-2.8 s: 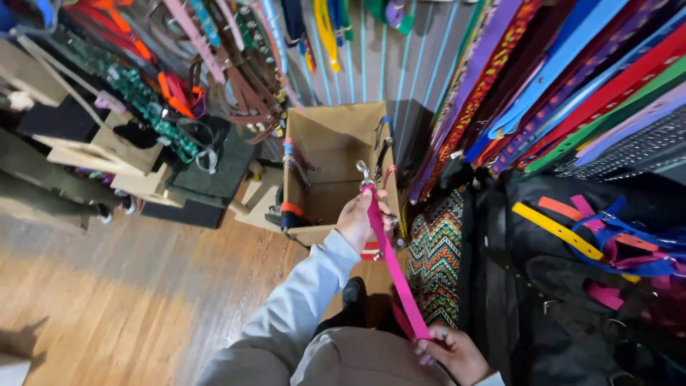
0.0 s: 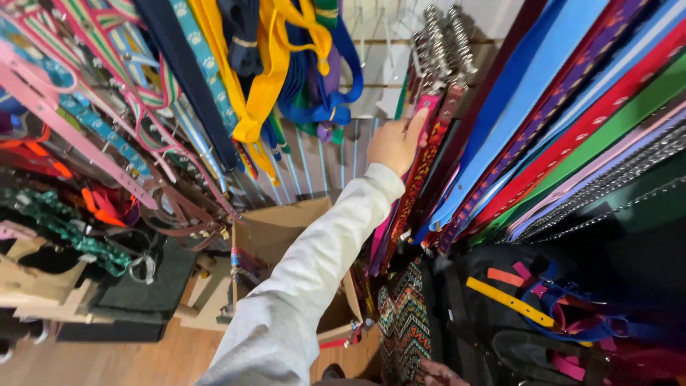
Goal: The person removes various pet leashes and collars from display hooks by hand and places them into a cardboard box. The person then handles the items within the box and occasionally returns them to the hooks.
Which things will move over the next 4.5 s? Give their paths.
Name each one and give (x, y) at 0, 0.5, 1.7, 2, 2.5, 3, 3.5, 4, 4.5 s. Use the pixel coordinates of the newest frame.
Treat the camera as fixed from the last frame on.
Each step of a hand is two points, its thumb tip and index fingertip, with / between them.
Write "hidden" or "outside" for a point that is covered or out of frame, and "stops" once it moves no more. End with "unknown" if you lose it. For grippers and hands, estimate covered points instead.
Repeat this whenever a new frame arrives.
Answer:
bright pink leash: (399, 193) (406, 172) stops
thin multicolored patterned leash: hidden hidden (362, 338) (376, 326) (390, 293) (388, 233) (392, 195) (383, 209) (385, 210)
left hand: (425, 111)/(419, 146) (373, 221)/(374, 218) (342, 290)/(361, 290) (357, 248)/(373, 257) (381, 207)/(399, 215) (420, 125)/(438, 125) (427, 85)/(441, 94) (421, 93)/(437, 101) (426, 86)/(442, 99)
right hand: (429, 376)/(422, 362) outside/(409, 374) (382, 382)/outside outside (405, 356)/(403, 363) (414, 343)/(406, 333) (422, 353)/(415, 340) (424, 356)/(417, 345) (423, 357)/(417, 349)

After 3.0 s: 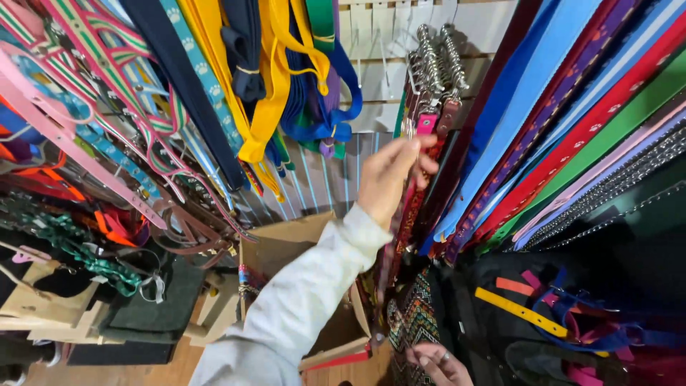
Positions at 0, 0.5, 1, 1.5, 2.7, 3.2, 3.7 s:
thin multicolored patterned leash: (390, 249) (393, 211) (386, 225) (387, 226) (390, 205) (392, 196) (390, 188)
left hand: (417, 143)/(434, 142) (423, 104)/(437, 112) (416, 112)/(433, 119) (421, 106)/(437, 117) (415, 54)/(397, 25) (413, 64)/(407, 44) (410, 82)/(389, 45)
right hand: (423, 358)/(415, 349) (432, 368)/(425, 356) (435, 372)/(428, 361) (434, 373)/(428, 364) (447, 380)/(438, 361) (441, 371)/(433, 366) (451, 369)/(431, 361)

